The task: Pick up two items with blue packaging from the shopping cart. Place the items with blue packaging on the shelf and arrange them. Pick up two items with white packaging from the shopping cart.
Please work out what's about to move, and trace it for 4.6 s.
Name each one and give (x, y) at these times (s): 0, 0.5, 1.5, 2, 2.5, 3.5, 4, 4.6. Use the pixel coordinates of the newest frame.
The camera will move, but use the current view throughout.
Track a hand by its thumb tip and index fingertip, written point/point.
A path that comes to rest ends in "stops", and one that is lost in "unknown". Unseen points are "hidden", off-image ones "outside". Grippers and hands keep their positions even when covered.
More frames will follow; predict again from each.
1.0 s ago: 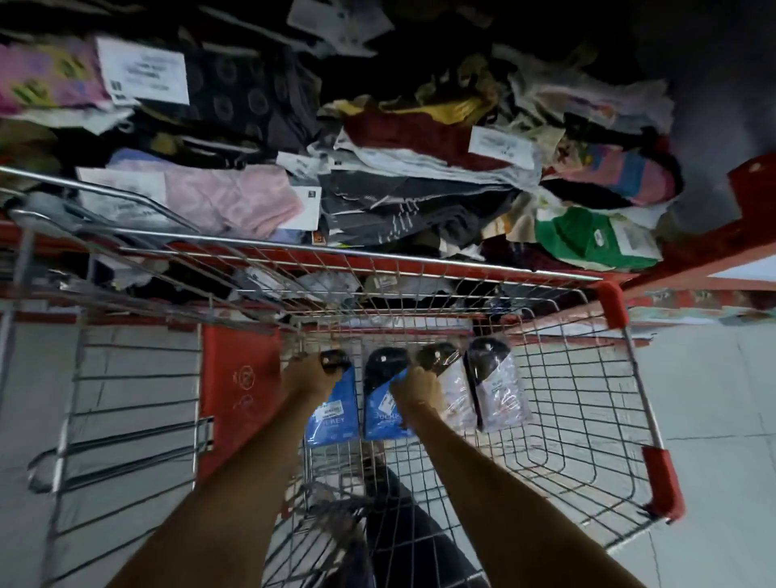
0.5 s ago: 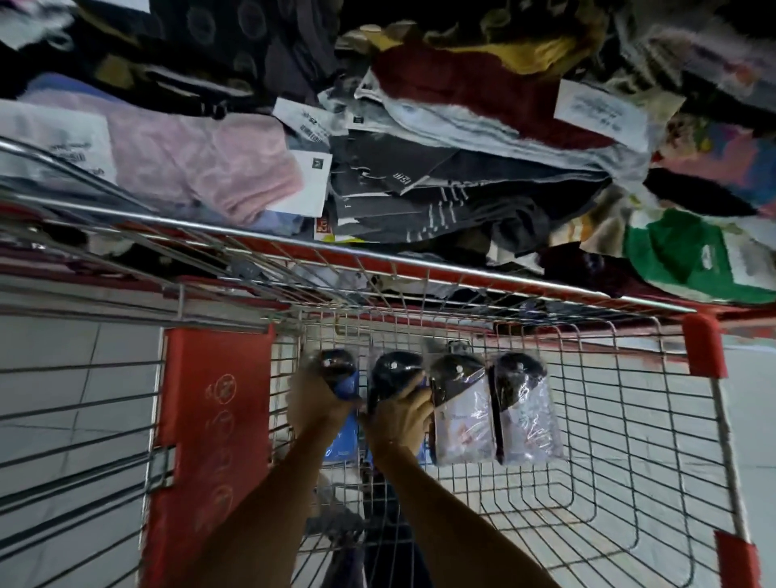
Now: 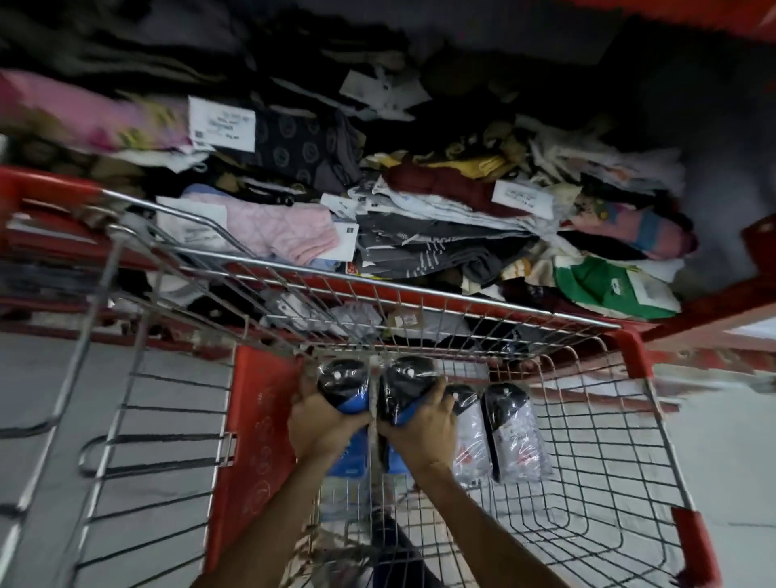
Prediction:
blue and black sock pack: (344, 415) (353, 286) outside outside outside outside stops
blue and black sock pack: (406, 406) (463, 289) outside outside outside outside stops
left hand: (380, 409)/(330, 388) (409, 310)/(324, 292) unknown
right hand: (369, 417)/(448, 376) (423, 333)/(549, 270) unknown

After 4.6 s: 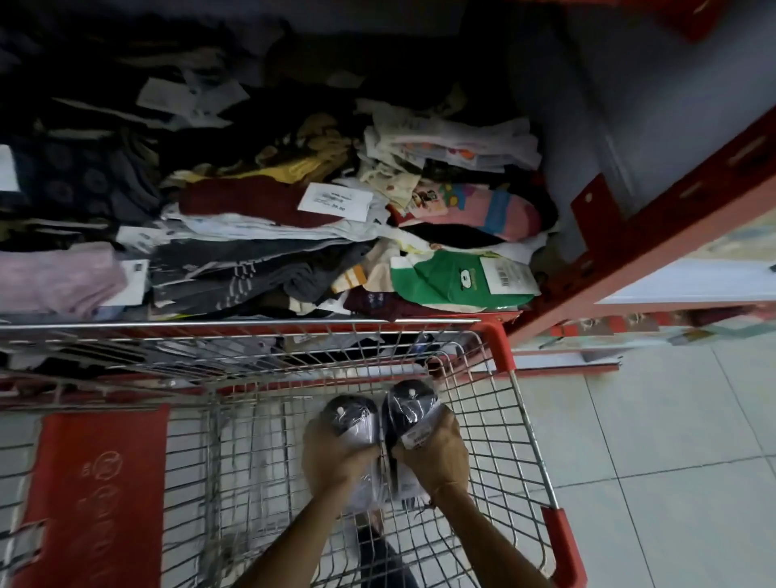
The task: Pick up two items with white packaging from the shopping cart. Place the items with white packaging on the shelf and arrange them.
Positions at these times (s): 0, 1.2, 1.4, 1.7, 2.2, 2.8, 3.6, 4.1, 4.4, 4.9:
white and black sock pack: (354, 446) hidden hidden hidden hidden hidden hidden outside outside outside
white and black sock pack: (413, 434) hidden hidden hidden hidden outside outside outside outside outside

